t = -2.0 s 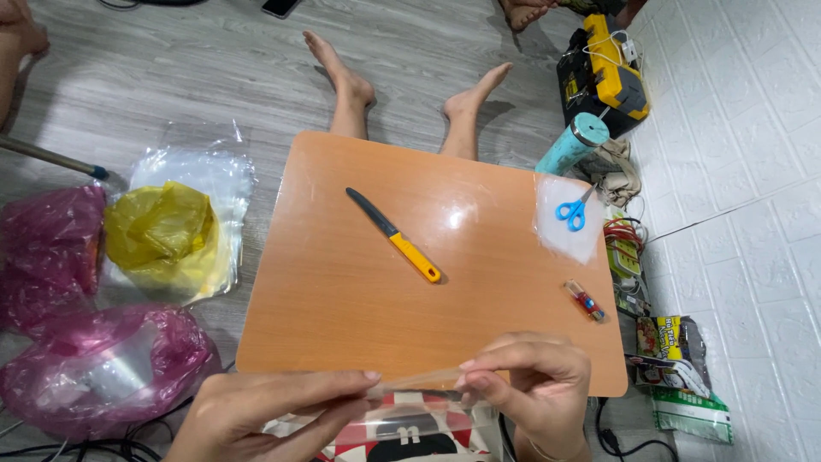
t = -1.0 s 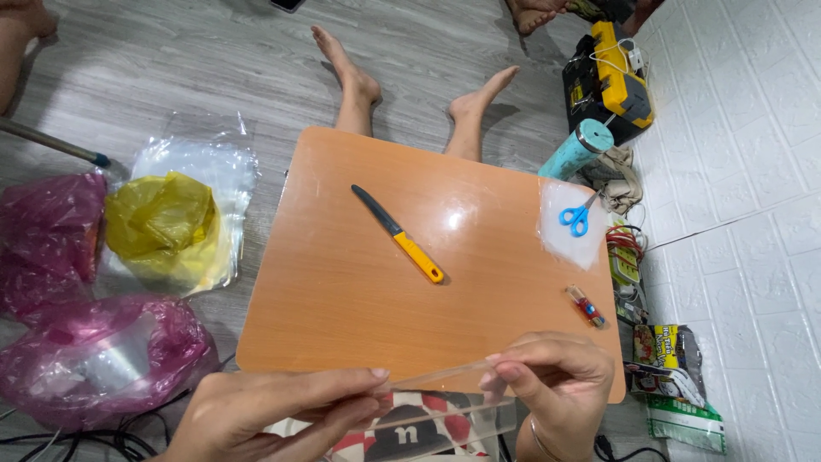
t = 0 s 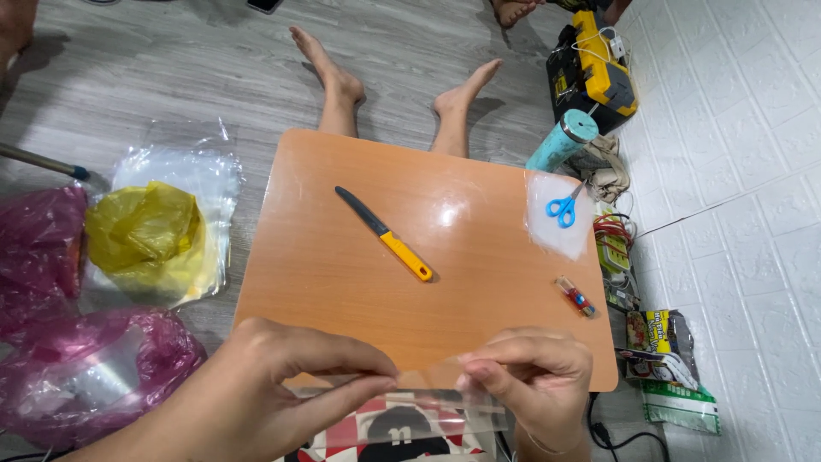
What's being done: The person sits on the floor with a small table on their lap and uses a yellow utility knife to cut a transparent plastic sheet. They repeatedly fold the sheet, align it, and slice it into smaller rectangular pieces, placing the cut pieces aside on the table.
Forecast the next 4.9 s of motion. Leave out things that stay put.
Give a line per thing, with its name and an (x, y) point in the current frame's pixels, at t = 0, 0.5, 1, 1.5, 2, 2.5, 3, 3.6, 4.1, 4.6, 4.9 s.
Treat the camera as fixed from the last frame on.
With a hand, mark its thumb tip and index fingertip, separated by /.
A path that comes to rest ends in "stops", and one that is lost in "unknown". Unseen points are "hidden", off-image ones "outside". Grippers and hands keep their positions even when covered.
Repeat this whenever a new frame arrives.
small clear plastic sheet: (430, 398) (428, 327) (355, 322) (345, 323) (386, 370) (383, 363) (384, 374) (386, 301) (362, 318) (353, 313) (360, 302)
left hand: (375, 400)/(386, 385) (375, 326)/(388, 316) (292, 317)/(298, 304) (373, 370)/(358, 284) (366, 354)/(363, 361) (335, 344)/(328, 342) (362, 352)/(355, 355) (291, 253)/(297, 274) (307, 262)/(315, 270) (348, 257)/(347, 260) (348, 254)/(380, 229)
right hand: (470, 373)/(470, 362) (401, 351)/(415, 319) (422, 320)/(435, 318) (392, 323)/(401, 321) (419, 368)/(413, 356) (474, 354)/(433, 300) (416, 366)/(416, 371) (484, 259)/(476, 271) (425, 278)/(427, 301) (399, 301)/(412, 294) (369, 330)/(384, 278)

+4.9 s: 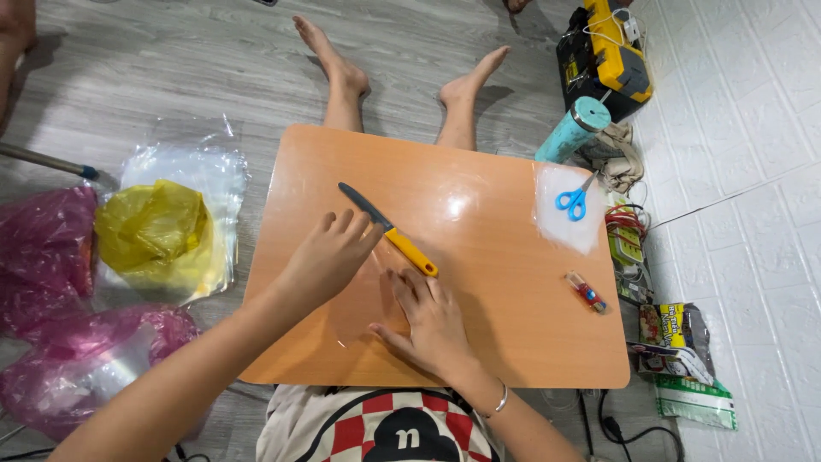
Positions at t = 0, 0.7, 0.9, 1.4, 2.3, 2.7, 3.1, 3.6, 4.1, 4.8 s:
yellow-handled knife: (390, 231) (390, 231) (390, 231) (390, 231) (386, 228) (448, 278) (428, 358) (397, 333) (396, 323) (403, 322)
small clear plastic sheet: (363, 298) (363, 303) (362, 304) (358, 299) (344, 286) (336, 273) (335, 278) stops
left hand: (350, 248)/(381, 222) (349, 290)/(377, 268) (345, 291)/(376, 265) (349, 267)/(367, 243) (325, 270)/(334, 230) (342, 317)/(332, 312) (335, 321)/(330, 313) (351, 311)/(345, 272) (372, 281)/(353, 233) (375, 285)/(349, 234)
right hand: (372, 326)/(387, 272) (373, 332)/(385, 278) (371, 340)/(384, 278) (369, 339)/(387, 281) (402, 264)/(415, 228) (478, 306)/(476, 284) (463, 378)/(456, 359) (426, 358)/(426, 335) stops

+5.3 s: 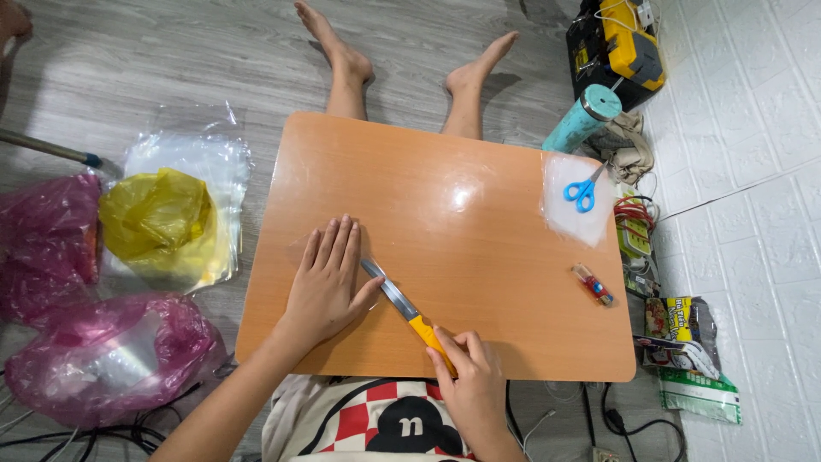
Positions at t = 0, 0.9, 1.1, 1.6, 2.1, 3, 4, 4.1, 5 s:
yellow-handled knife: (416, 320) (403, 305) (408, 309) (410, 313) (410, 307) (409, 303) (394, 285) (390, 280) (380, 267)
right hand: (430, 356)/(439, 334) (421, 341)/(428, 319) (426, 345)/(431, 325) (427, 349)/(433, 329) (426, 342)/(431, 321) (425, 336)/(431, 318) (409, 318)/(418, 301) (406, 311)/(412, 295) (395, 297)/(399, 279)

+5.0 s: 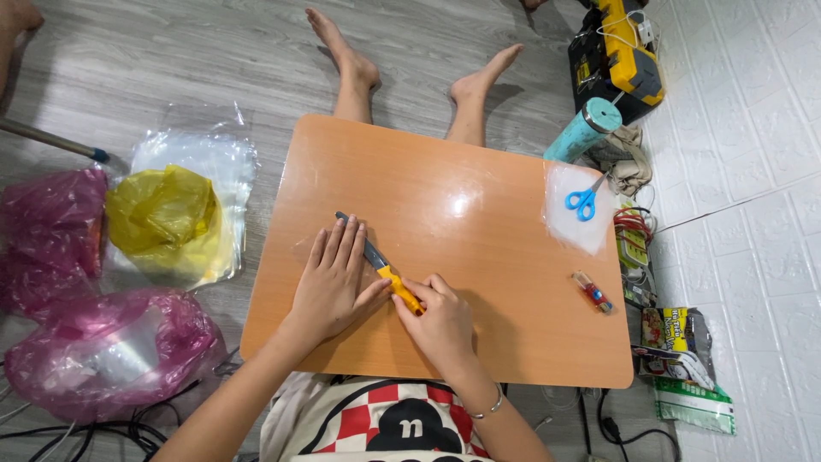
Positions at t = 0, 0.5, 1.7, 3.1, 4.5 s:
yellow-handled knife: (384, 269) (377, 255) (396, 232) stops
small clear plastic sheet: (346, 273) (347, 273) (360, 273) (595, 213) (625, 229)
left hand: (391, 282)/(362, 226) (391, 281)/(362, 227) (383, 292)/(356, 226) (354, 330)/(353, 309) (383, 335)/(378, 279)
right hand: (398, 299)/(403, 281) (395, 288)/(398, 269) (356, 272)/(372, 263) (626, 235)/(627, 235) (623, 235)/(618, 239)

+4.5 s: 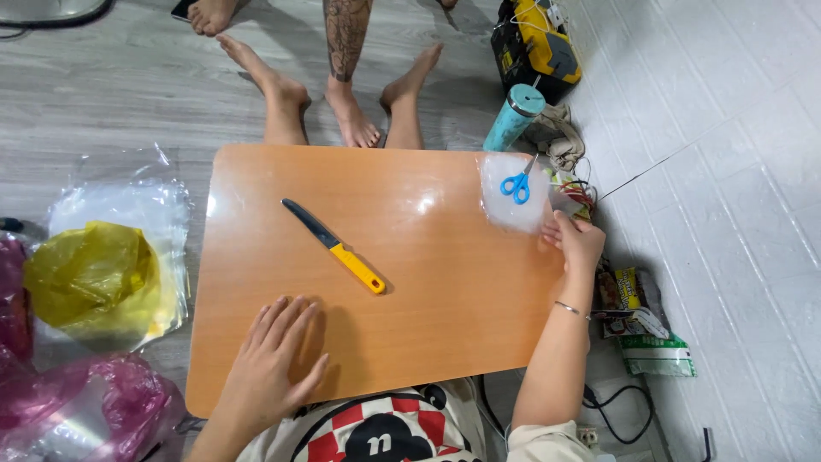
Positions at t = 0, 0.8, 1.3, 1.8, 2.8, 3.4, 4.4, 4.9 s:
small clear plastic sheet: (559, 209) (523, 213) (513, 206) hidden hidden hidden hidden hidden
large clear plastic sheet: hidden hidden hidden hidden hidden hidden (137, 312) (106, 279)
blue scissors: (518, 184) (505, 180) (522, 179) (506, 201) stops
left hand: (325, 361)/(311, 305) (502, 194)/(498, 190) (524, 198)/(521, 194) (494, 230)/(501, 203) (160, 345)/(121, 325) (191, 315)/(170, 300) (129, 313)/(126, 312) (51, 269)/(50, 267)
right hand: (558, 215)/(555, 219) (549, 218)/(546, 215) (535, 211)/(539, 209) (561, 210)/(564, 205) (589, 223)/(572, 223) (583, 221)/(565, 221) stops

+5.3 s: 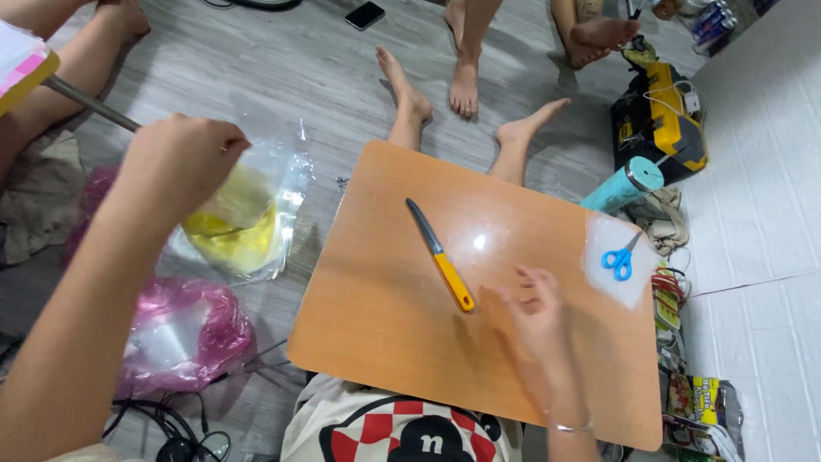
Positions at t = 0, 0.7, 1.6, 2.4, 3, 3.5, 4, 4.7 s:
yellow-handled knife: (439, 254) (506, 346) (504, 348) (477, 317) (475, 319) (480, 325) (472, 308) (469, 302)
large clear plastic sheet: (244, 199) (383, 226) (390, 225) (384, 227) stops
left hand: (241, 143)/(233, 142) (424, 288)/(418, 281) (460, 281)/(434, 267) (455, 295)/(445, 244) stops
right hand: (501, 293)/(514, 269) (532, 394)/(535, 377) (526, 397)/(536, 383) (483, 343)/(496, 332) (477, 344)/(492, 335) (484, 348)/(498, 341) (477, 331)/(488, 321) (473, 325)/(485, 316)

